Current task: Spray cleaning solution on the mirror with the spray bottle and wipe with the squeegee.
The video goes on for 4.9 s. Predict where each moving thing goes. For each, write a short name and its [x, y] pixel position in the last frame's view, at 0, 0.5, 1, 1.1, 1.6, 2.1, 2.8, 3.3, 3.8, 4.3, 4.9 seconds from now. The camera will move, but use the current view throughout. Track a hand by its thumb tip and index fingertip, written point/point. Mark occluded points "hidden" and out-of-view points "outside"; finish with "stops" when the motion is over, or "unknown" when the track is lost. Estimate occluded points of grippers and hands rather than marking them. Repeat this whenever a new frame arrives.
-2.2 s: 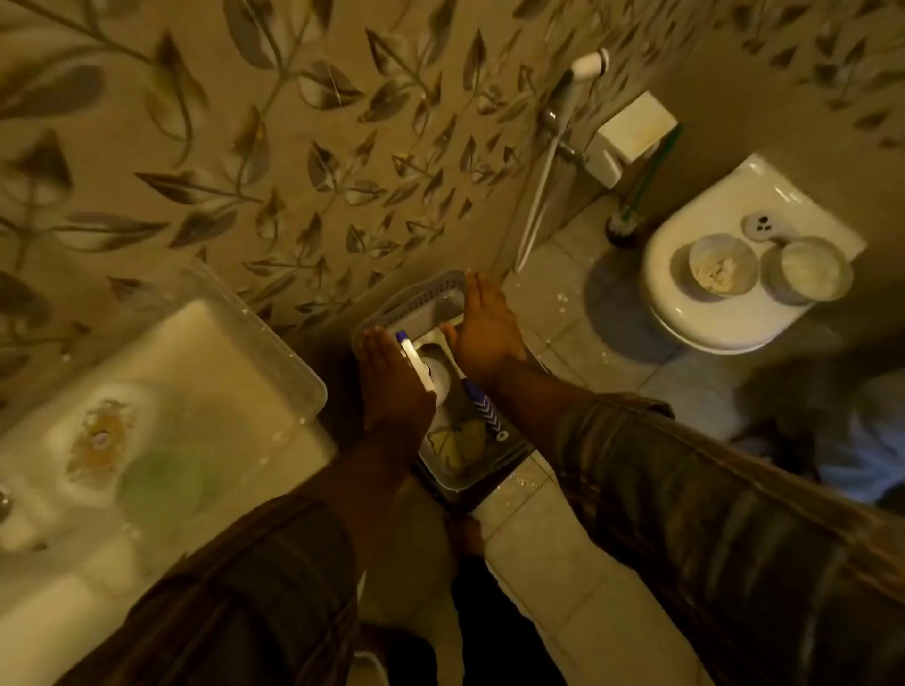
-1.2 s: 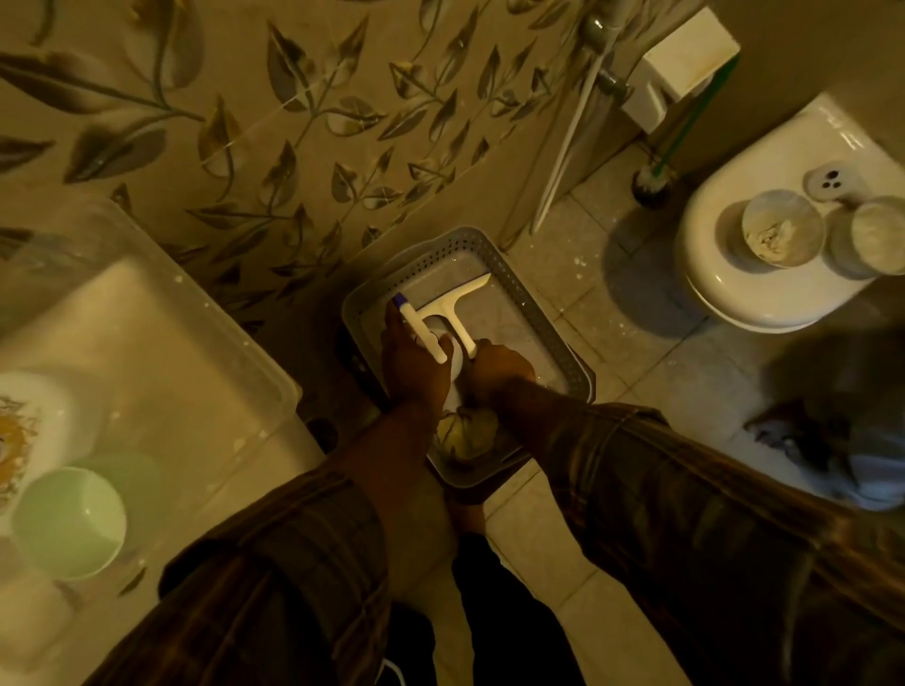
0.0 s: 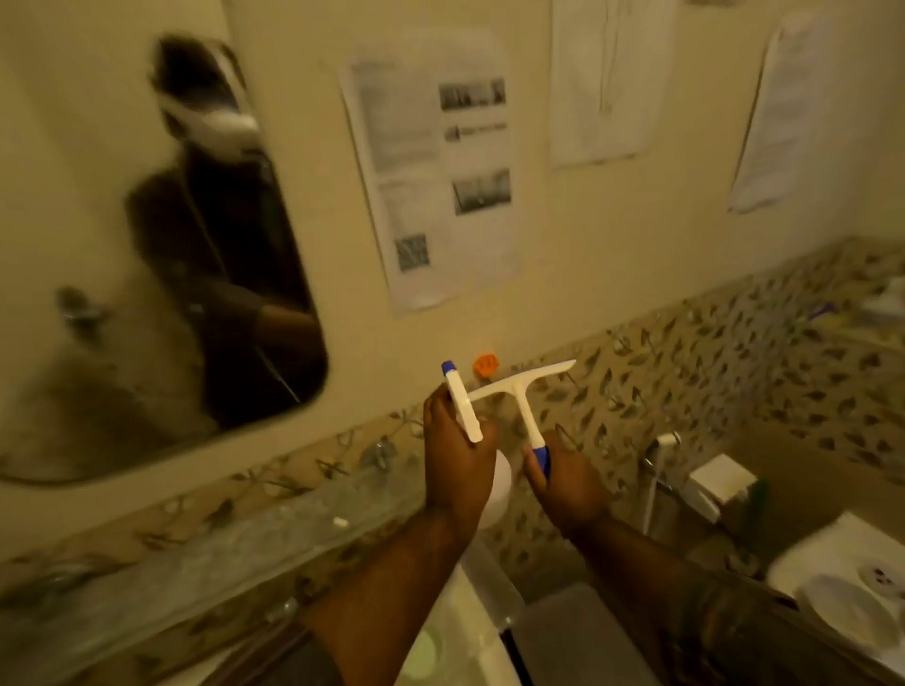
white spray bottle with blue nozzle: [477, 455] [95, 389] outside outside outside outside outside outside outside outside outside
white squeegee with blue handle: [530, 420] [304, 193] outside outside outside [119, 248] [250, 397] outside outside [134, 517] outside
left hand: [485, 418]/[457, 383] [62, 233]/[58, 218] outside outside outside outside outside outside outside outside outside
right hand: [526, 450]/[531, 456] [317, 256]/[331, 264] outside outside [23, 4]/[76, 32] [178, 309]/[184, 303] [266, 421]/[280, 433] outside outside/[3, 245] [163, 533]/[180, 554] outside

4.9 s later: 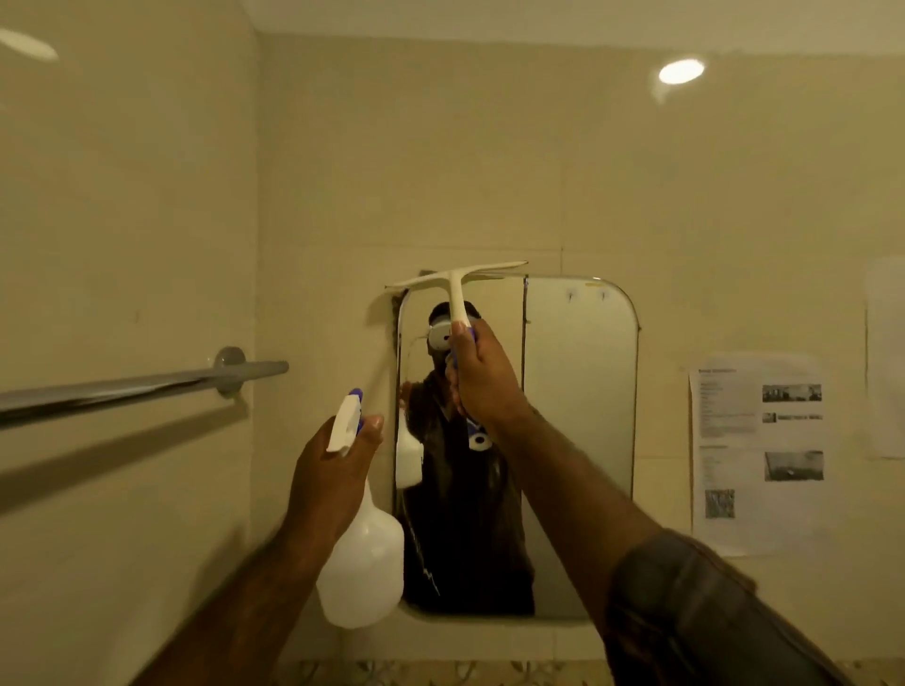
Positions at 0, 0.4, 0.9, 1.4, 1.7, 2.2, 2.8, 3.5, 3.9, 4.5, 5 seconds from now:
white spray bottle with blue nozzle: [358, 523] [339, 532] [363, 562] [407, 561] [417, 540] [411, 565] [444, 557] [447, 585] [488, 533] [497, 573] [554, 568]
white squeegee with blue handle: [460, 314] [444, 381] [450, 635] [536, 401] [535, 333] [516, 633] [571, 349] [606, 657] [650, 333] outside [725, 372]
left hand: [370, 413]/[358, 410] [354, 432]/[352, 436] [381, 466]/[373, 470] [437, 467]/[429, 459] [433, 444]/[419, 438] [420, 462]/[424, 470] [450, 450]/[450, 453] [457, 475]/[454, 483] [509, 429]/[479, 417] [507, 465]/[497, 468] [585, 450]/[589, 466]
right hand: [456, 323]/[447, 340] [435, 402]/[438, 392] [442, 677]/outside [527, 430]/[507, 438] [526, 350]/[516, 366] [514, 673]/[512, 679] [565, 361]/[548, 374] [602, 678]/[600, 680] [641, 336]/[621, 359] outside [715, 382]/[690, 406]

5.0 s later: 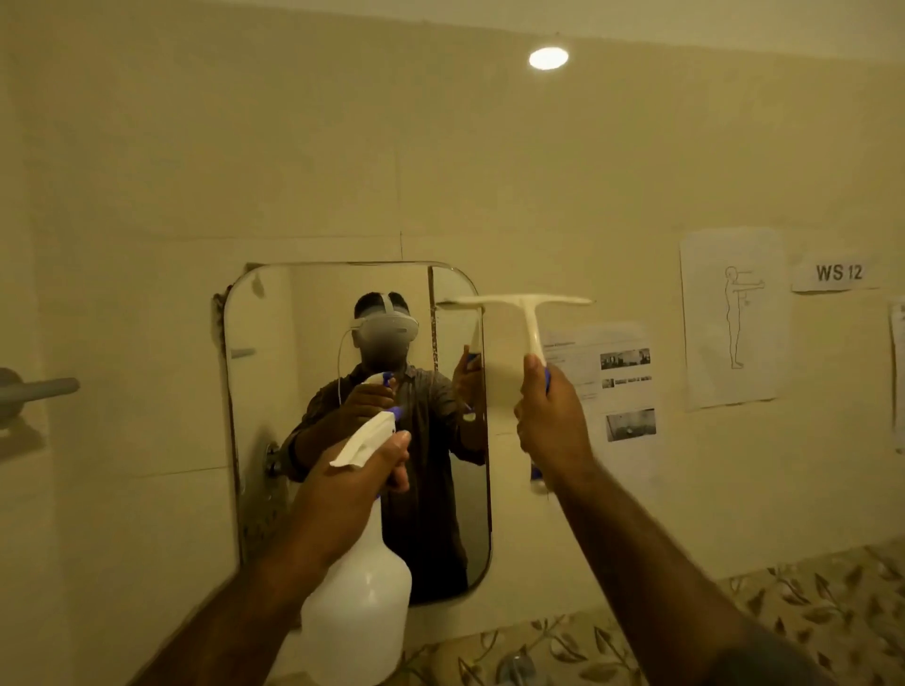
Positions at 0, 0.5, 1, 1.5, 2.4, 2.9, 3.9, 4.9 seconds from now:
white spray bottle with blue nozzle: [359, 566] [278, 562] [237, 594] [143, 589] [100, 620] [57, 640] [171, 644] [660, 677]
white squeegee with blue handle: [536, 347] [499, 442] [465, 522] [387, 359] [303, 327] [270, 461] [383, 625] outside
left hand: [396, 440]/[406, 455] [293, 429]/[312, 439] [247, 455]/[270, 475] [152, 448]/[190, 464] [109, 471]/[153, 482] [68, 488]/[112, 502] [179, 503]/[210, 515] [663, 578]/[646, 579]
right hand: [527, 357]/[510, 382] [495, 462]/[486, 483] [455, 557]/[439, 580] [381, 382]/[373, 384] [290, 352]/[292, 361] [261, 495]/[252, 507] [394, 660]/[403, 670] outside

